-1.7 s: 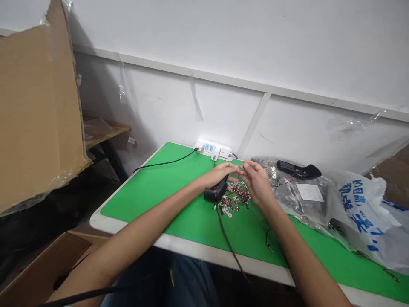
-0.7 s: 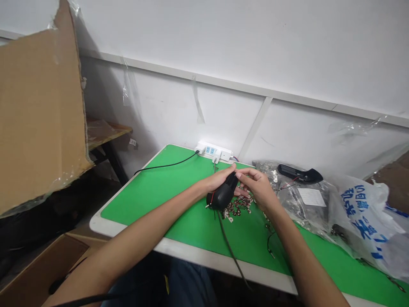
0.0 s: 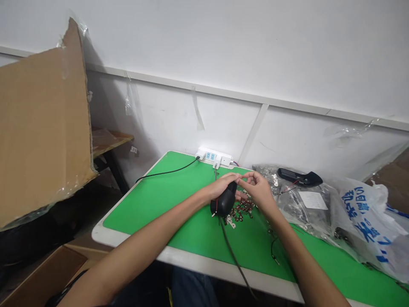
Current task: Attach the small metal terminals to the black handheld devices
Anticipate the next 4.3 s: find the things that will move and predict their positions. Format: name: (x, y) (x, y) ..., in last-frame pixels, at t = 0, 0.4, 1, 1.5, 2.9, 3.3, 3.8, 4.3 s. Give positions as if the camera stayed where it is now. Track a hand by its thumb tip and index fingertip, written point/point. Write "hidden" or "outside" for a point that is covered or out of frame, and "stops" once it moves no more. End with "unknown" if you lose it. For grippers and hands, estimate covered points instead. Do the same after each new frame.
black handheld device shell: (225, 199) (229, 198) (222, 195) (222, 196) (229, 183) (242, 175) stops
left hand: (240, 176)/(242, 177) (237, 177)/(240, 178) (234, 176)/(231, 182) (235, 177)/(232, 182) (225, 163)/(227, 163) (227, 166)/(232, 168) (236, 173)/(237, 173) (237, 174)/(238, 173)
right hand: (235, 179)/(243, 178) (242, 173)/(243, 176) (238, 189)/(233, 184) (238, 188)/(231, 186) (236, 182)/(245, 164) (244, 182)/(246, 167) (235, 184)/(234, 181) (235, 186)/(233, 182)

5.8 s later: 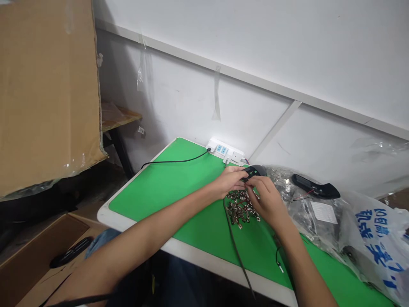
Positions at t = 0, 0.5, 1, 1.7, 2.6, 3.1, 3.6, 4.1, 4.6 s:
black handheld device shell: (254, 172) (254, 170) (254, 172) (251, 172) (232, 152) (225, 148) (226, 149) (225, 150) (229, 152)
left hand: (249, 175)/(252, 172) (250, 175)/(248, 176) (249, 174)/(249, 176) (245, 174)/(245, 175) (235, 168)/(232, 154) (226, 163)/(225, 146) (227, 150)/(227, 145) (225, 148)/(224, 143) (233, 157)/(228, 147)
right hand: (249, 188)/(243, 185) (248, 188)/(241, 184) (249, 186)/(242, 185) (247, 188)/(238, 186) (239, 190)/(241, 177) (228, 196)/(228, 183) (230, 195)/(229, 190) (230, 197)/(225, 199) (237, 189)/(234, 190)

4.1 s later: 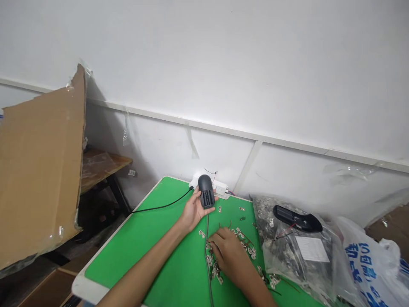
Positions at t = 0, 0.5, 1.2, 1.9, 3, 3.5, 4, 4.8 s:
black handheld device shell: (206, 191) (210, 193) (212, 197) (212, 200) (216, 202) (211, 197) (210, 200) (209, 202)
small metal terminal: hidden hidden (218, 228) (213, 233) (227, 223) (220, 221) (218, 222) (216, 227)
left hand: (204, 191)/(206, 182) (211, 200)/(210, 186) (211, 200)/(213, 192) (208, 194)/(216, 194) (212, 196)/(216, 196) (207, 192)/(211, 194) stops
right hand: (214, 242)/(209, 245) (220, 232)/(217, 234) (219, 235)/(218, 238) (214, 239)/(212, 241) (229, 226)/(225, 222) (224, 229)/(220, 223) (220, 230)/(217, 225) (217, 233)/(215, 229)

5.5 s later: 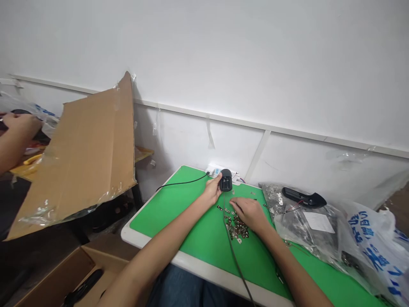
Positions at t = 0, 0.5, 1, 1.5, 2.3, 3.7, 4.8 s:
small metal terminal: (231, 200) (230, 201) (229, 202) (237, 195) (240, 195) hidden hidden
left hand: (222, 173)/(223, 176) (225, 173)/(225, 176) (225, 173)/(225, 177) (230, 174)/(226, 176) (229, 172)/(224, 174) (227, 171)/(224, 175) (227, 179)/(235, 183)
right hand: (232, 203)/(229, 202) (231, 204)/(229, 204) (230, 204)/(230, 205) (239, 199)/(235, 196) (240, 194)/(240, 194) (238, 200)/(234, 198) (231, 201)/(227, 200)

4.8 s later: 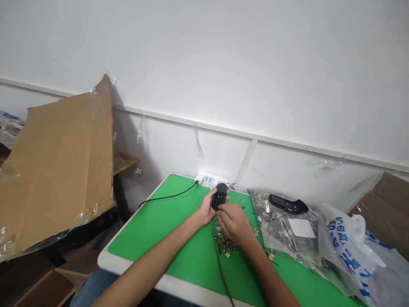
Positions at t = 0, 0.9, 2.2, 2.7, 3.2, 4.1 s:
black handheld device shell: (219, 196) (220, 200) (218, 192) (217, 196) (219, 191) (219, 184)
left hand: (217, 189)/(225, 193) (218, 190)/(226, 196) (213, 184)/(222, 189) (212, 186)/(223, 191) (216, 185)/(224, 186) (214, 176)/(220, 179)

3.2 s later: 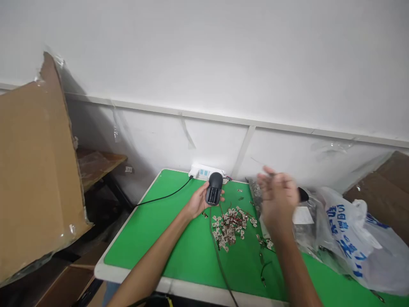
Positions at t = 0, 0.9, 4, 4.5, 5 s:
right hand: (264, 180)/(260, 179) (222, 201)/(221, 202) unknown

